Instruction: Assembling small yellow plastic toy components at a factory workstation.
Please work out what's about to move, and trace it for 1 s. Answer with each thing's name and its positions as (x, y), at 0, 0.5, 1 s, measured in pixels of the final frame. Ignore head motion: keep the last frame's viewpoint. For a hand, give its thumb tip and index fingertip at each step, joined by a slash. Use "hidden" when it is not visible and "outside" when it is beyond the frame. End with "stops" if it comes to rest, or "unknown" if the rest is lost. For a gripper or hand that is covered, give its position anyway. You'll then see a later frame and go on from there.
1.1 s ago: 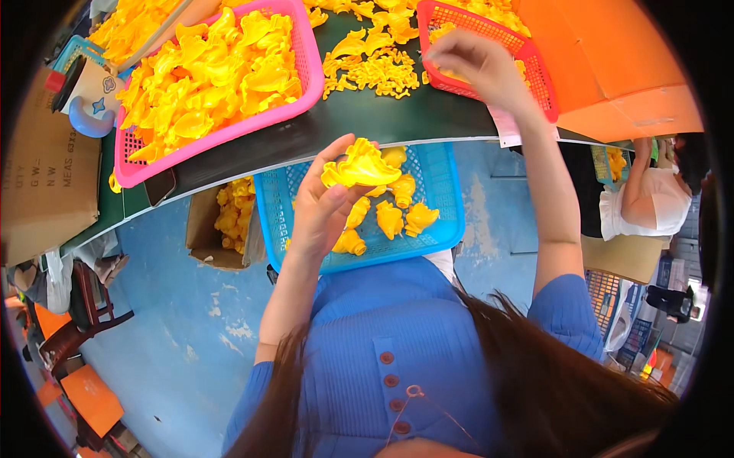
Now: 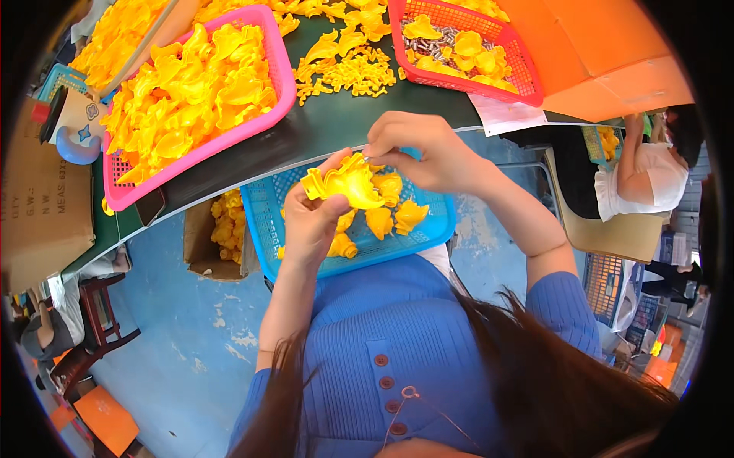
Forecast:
left hand: (355, 195)/(340, 149) (330, 183)/(337, 153) (328, 189)/(335, 156)
right hand: (382, 160)/(380, 153) (402, 97)/(394, 89) (470, 41)/(466, 35)

